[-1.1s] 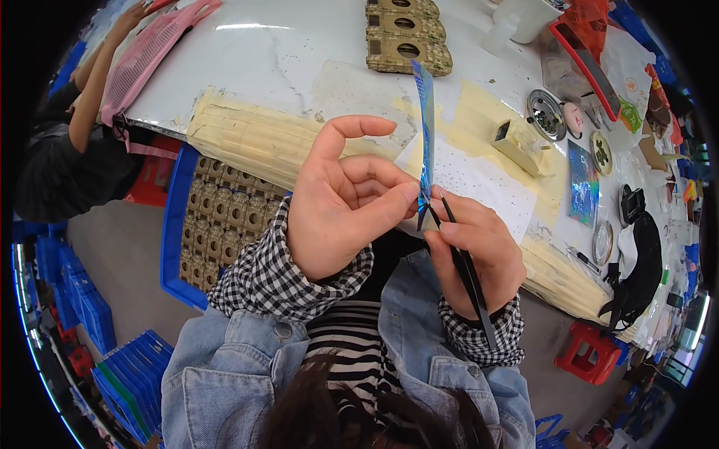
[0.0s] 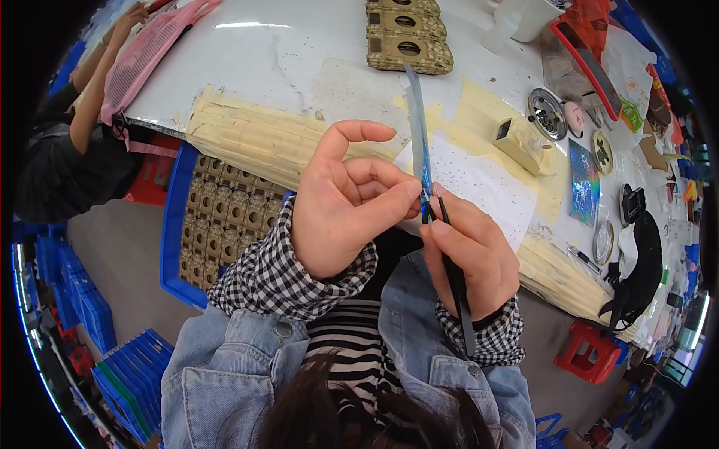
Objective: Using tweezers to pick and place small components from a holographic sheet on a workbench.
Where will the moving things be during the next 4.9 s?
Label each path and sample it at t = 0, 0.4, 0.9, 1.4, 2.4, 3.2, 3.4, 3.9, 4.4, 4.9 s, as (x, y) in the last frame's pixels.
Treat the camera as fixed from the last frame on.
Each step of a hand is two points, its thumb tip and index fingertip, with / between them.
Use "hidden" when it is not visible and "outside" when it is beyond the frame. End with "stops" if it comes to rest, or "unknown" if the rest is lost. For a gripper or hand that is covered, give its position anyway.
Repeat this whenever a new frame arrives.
blue holographic sticker sheet: (420, 140) (430, 134) (429, 135) (428, 136) (364, 119) (362, 120) (367, 124) (442, 290) (462, 266) (434, 244)
black tweezers: (455, 275) (445, 280) (447, 280) (450, 282) (495, 261) (491, 255) (508, 258) (524, 255) (557, 282) (535, 269)
left hand: (407, 186)/(385, 133) (405, 183)/(381, 134) (407, 180)/(382, 132) (407, 181)/(382, 132) (337, 136)/(314, 102) (330, 139)/(307, 103) (338, 143)/(315, 105) (410, 287)/(424, 207) (407, 262)/(421, 189) (393, 225)/(394, 176)
right hand: (423, 229)/(437, 218) (417, 232)/(428, 210) (415, 231)/(426, 209) (416, 233)/(429, 210) (467, 227)/(483, 209) (469, 221)/(481, 214) (478, 228)/(493, 215) (458, 256)/(509, 232) (520, 229)/(553, 249) (498, 219)/(530, 239)

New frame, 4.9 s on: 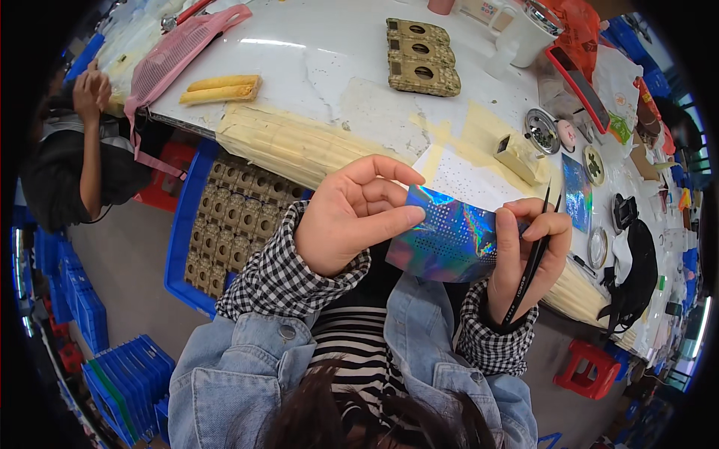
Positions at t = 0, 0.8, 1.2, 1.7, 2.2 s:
blue holographic sticker sheet: (447, 236) (434, 225) (446, 239) (439, 238) (428, 243)
black tweezers: (535, 256) (477, 291) (478, 296) (478, 288) (475, 288)
left hand: (412, 218)/(413, 178) (411, 214)/(395, 158) (429, 223)/(415, 161) (434, 227)/(430, 159) (436, 223)/(426, 160)
right hand: (501, 215)/(528, 229) (440, 346)/(484, 252) (429, 282)/(471, 248) (437, 264)/(471, 241) (434, 262)/(471, 239)

